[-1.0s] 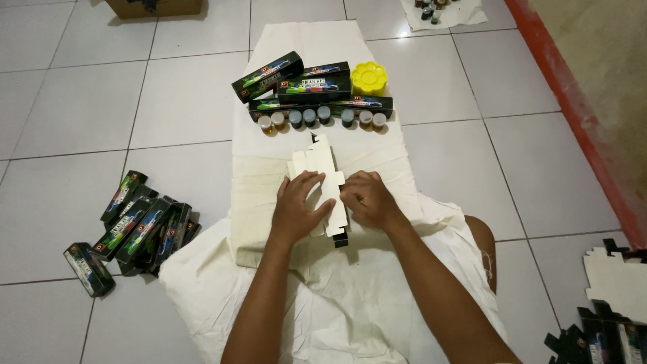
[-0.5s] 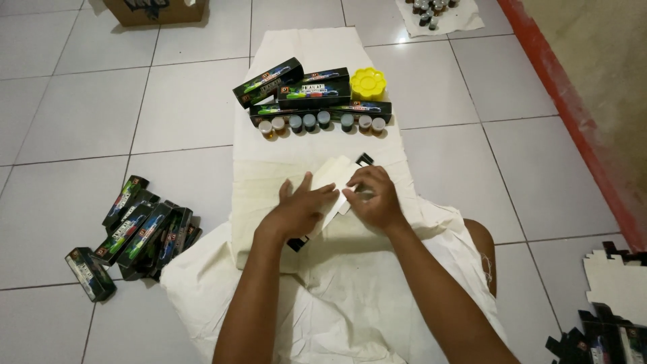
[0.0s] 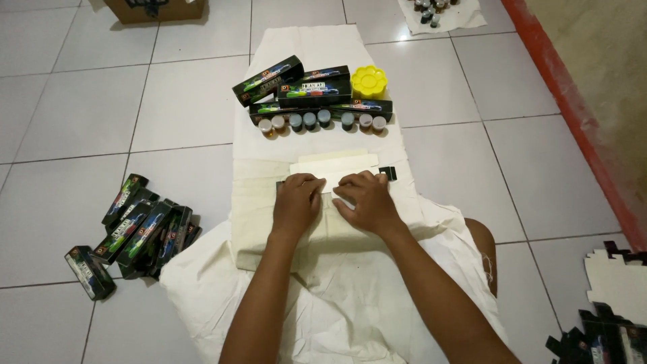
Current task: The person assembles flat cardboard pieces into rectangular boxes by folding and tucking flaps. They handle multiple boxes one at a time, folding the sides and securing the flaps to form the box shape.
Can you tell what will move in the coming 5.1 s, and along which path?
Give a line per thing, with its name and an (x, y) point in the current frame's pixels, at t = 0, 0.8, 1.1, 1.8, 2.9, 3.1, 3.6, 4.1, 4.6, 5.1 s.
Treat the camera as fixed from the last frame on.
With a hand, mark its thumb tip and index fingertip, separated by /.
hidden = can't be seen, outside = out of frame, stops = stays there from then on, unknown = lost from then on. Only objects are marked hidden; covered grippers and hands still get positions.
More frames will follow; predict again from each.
left hand: (318, 192)/(325, 184) (325, 192)/(318, 187) (326, 193)/(318, 188) (325, 193)/(319, 181) (322, 199)/(325, 192) (322, 199)/(327, 192) (324, 194)/(321, 188) (335, 194)/(323, 173) (316, 191)/(312, 173) (318, 195)/(296, 164)
right hand: (336, 201)/(336, 194) (337, 191)/(336, 189) (338, 193)/(339, 189) (337, 197)/(332, 180) (332, 197)/(338, 197) (319, 201)/(323, 182) (351, 197)/(355, 174) (356, 194)/(355, 176) (350, 179)/(348, 167) (346, 177)/(332, 161)

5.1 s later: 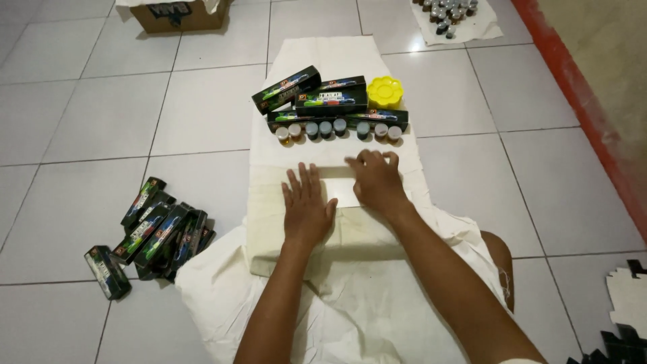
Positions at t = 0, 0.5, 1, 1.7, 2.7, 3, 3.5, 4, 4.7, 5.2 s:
left hand: (335, 199)/(313, 168) (332, 200)/(336, 181) (331, 199)/(335, 182) (350, 196)/(346, 178) (338, 194)/(336, 188) (333, 189)/(335, 187) (338, 189)/(335, 190) (342, 198)/(339, 192) (341, 186)/(334, 188) (343, 189)/(340, 179)
right hand: (363, 182)/(349, 165) (346, 201)/(346, 183) (364, 199)/(365, 178) (372, 199)/(366, 180) (368, 193)/(367, 183) (371, 190)/(368, 181) (367, 193)/(361, 186) (338, 199)/(343, 181) (381, 194)/(378, 178) (382, 194)/(377, 178)

